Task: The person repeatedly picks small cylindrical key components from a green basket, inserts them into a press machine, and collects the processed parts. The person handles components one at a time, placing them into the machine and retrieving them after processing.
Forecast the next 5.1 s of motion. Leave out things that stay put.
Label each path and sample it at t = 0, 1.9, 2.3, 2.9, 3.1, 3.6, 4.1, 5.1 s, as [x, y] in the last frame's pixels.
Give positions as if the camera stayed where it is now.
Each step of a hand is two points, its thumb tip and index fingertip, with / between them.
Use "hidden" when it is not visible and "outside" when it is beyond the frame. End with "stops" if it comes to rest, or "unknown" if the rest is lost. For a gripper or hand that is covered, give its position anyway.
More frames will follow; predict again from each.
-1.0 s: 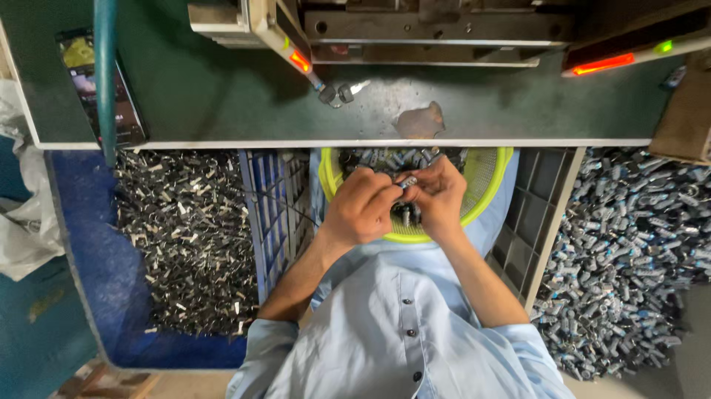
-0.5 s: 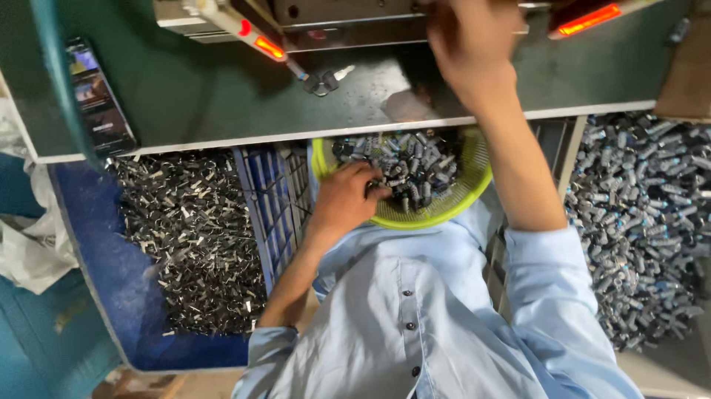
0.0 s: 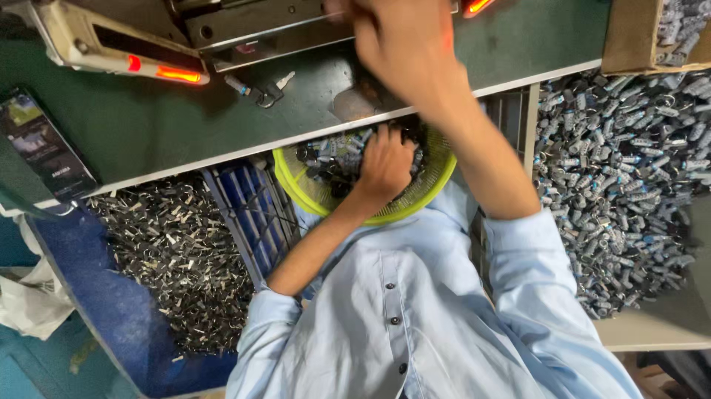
small cylindrical key component: hidden hidden hidden [385, 179] [378, 176] [397, 72] hidden hidden
left hand: [414, 144]/[410, 143] [384, 185]/[386, 178] [404, 169]/[410, 161] [375, 175]/[374, 168] [376, 184]/[368, 168] [324, 177]/[328, 165] [329, 179]/[340, 185] [332, 212]/[334, 197]

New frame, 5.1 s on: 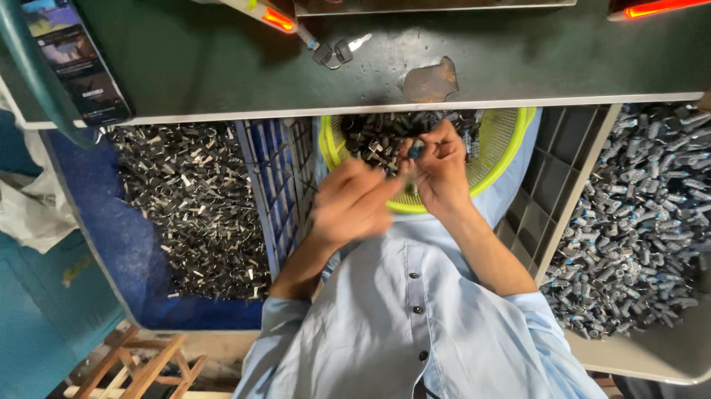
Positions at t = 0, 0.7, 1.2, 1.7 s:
small cylindrical key component: hidden [426, 170] [443, 144] [438, 160]
left hand: [380, 197]/[391, 184] [429, 157]/[433, 145] [427, 161]/[441, 151] [415, 176]/[424, 152]

